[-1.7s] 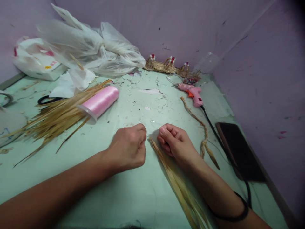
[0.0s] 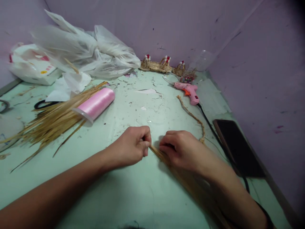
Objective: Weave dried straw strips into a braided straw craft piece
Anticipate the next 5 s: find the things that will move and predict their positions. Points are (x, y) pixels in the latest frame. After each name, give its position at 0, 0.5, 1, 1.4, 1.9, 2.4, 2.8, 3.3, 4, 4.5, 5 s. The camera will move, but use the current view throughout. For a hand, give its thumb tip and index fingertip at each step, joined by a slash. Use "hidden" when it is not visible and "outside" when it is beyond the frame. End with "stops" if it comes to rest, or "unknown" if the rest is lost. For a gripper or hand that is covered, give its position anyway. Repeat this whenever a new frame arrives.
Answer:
small tied bundle of straw strips: (183, 181) (183, 184) (181, 184) (182, 187) (175, 191) (168, 195) (169, 194) (169, 192) (167, 192) stops
left hand: (145, 146)/(149, 147) (147, 144)/(147, 145) (140, 145)/(144, 148) (143, 142)/(144, 145) (142, 145)/(143, 148) (142, 148)/(143, 149) (142, 147)/(143, 149) (142, 144)/(142, 146) (144, 140)/(147, 145) (144, 144)/(150, 151) (142, 143)/(145, 149)
right hand: (163, 147)/(166, 156) (155, 129)/(156, 136) (153, 135)/(158, 141) (167, 125)/(169, 132) (179, 112)/(177, 114) (149, 146)/(148, 156) (147, 142)/(150, 145) (148, 139)/(153, 143) (143, 146)/(148, 148) stops

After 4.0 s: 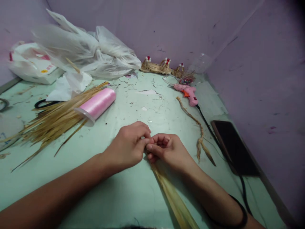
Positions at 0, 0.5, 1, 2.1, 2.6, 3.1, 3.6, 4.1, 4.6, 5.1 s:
small tied bundle of straw strips: (169, 190) (167, 188) (167, 189) (169, 192) (169, 192) (170, 193) (170, 193) (169, 190) (168, 187) (165, 184)
left hand: (145, 140)/(149, 144) (146, 143)/(152, 151) (144, 142)/(147, 149) (143, 142)/(145, 147) (144, 143)/(146, 148) (144, 142)/(146, 147) (144, 140)/(145, 145) (130, 139)/(131, 144) (132, 140)/(130, 144) (145, 135)/(145, 139)
right hand: (145, 146)/(150, 147) (146, 143)/(153, 145) (145, 144)/(151, 145) (153, 144)/(147, 144) (152, 142)/(148, 142) (152, 150)/(150, 148) (152, 145)/(151, 149) (156, 147)/(155, 151) (157, 145)/(160, 151) (152, 141)/(154, 144)

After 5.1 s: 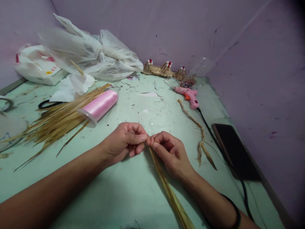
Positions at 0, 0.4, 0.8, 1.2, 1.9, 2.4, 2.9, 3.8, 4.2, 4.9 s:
small tied bundle of straw strips: (167, 187) (168, 188) (169, 187) (177, 181) (163, 160) (166, 163) (172, 168) (177, 180) (176, 181) (185, 173)
black-handled scissors: (49, 104) (49, 104) (49, 104) (49, 104) (49, 104) (49, 104) (79, 112) (161, 136) (156, 146) (139, 134)
left hand: (147, 137)/(147, 141) (149, 139)/(146, 142) (150, 137)/(151, 141) (143, 131)/(141, 135) (25, 96)/(37, 93) (47, 101)/(49, 96) unknown
right hand: (154, 143)/(155, 147) (155, 146)/(154, 149) (153, 136)/(149, 135) (156, 137)/(156, 136) (152, 143)/(154, 137) (153, 144)/(154, 139) (161, 137)/(160, 137) (170, 134)/(165, 133) (168, 136)/(162, 132) (183, 126)/(183, 130)

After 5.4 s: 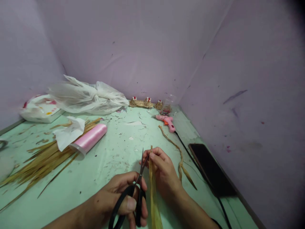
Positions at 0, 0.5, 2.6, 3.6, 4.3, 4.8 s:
small tied bundle of straw strips: (153, 190) (151, 188) (156, 188) (151, 165) stops
black-handled scissors: (136, 190) (137, 186) (92, 192) (83, 171) stops
pink thread spool: (90, 139) (90, 139) (90, 139) (120, 114) (147, 91) (143, 116)
left hand: (135, 205)/(145, 190) (136, 205)/(144, 187) (89, 194)/(82, 202) (118, 117)/(119, 112) (127, 103)/(124, 112) (138, 101)/(131, 106)
right hand: (151, 153)/(151, 157) (148, 153)/(146, 156) (152, 149)/(155, 152) (143, 123)/(141, 121) (152, 85)/(152, 89) (143, 109)/(146, 111)

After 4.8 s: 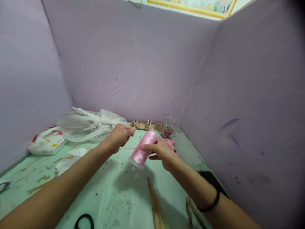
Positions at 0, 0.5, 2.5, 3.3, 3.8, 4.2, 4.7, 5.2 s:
small tied bundle of straw strips: (155, 205) (155, 205) (155, 205) outside outside outside outside outside
black-handled scissors: (85, 223) hidden outside (97, 203) (56, 167) (48, 178) stops
pink thread spool: (144, 148) (149, 152) (177, 126) stops
left hand: (139, 134)/(133, 139) (144, 141)/(139, 145) (102, 219)/outside (83, 219)/(88, 211) (57, 165)/(48, 171) (134, 194)/(131, 203) (133, 211)/(134, 210) (133, 210)/(136, 212)
right hand: (144, 142)/(147, 142) (148, 148)/(149, 146) (180, 160)/(182, 166) (156, 207)/(158, 211) (150, 207)/(151, 211) (127, 224)/outside (147, 195)/(149, 214) (137, 202)/(143, 214)

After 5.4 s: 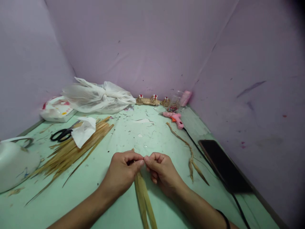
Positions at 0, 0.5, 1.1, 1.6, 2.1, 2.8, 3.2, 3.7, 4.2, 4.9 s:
small tied bundle of straw strips: (142, 194) (142, 195) (140, 193) (95, 174) (116, 178) (140, 182) (147, 191) (149, 199) (150, 200) (155, 202)
left hand: (143, 161)/(147, 166) (142, 159)/(140, 165) (137, 161)/(132, 169) (111, 140)/(108, 146) unknown
right hand: (144, 157)/(150, 165) (143, 158)/(145, 169) (144, 154)/(146, 160) (161, 146)/(159, 145) (160, 145)/(157, 147) (146, 164)/(148, 162) (147, 161)/(148, 161) (146, 169)/(145, 167) (147, 185)/(140, 182) (140, 170)/(148, 180)

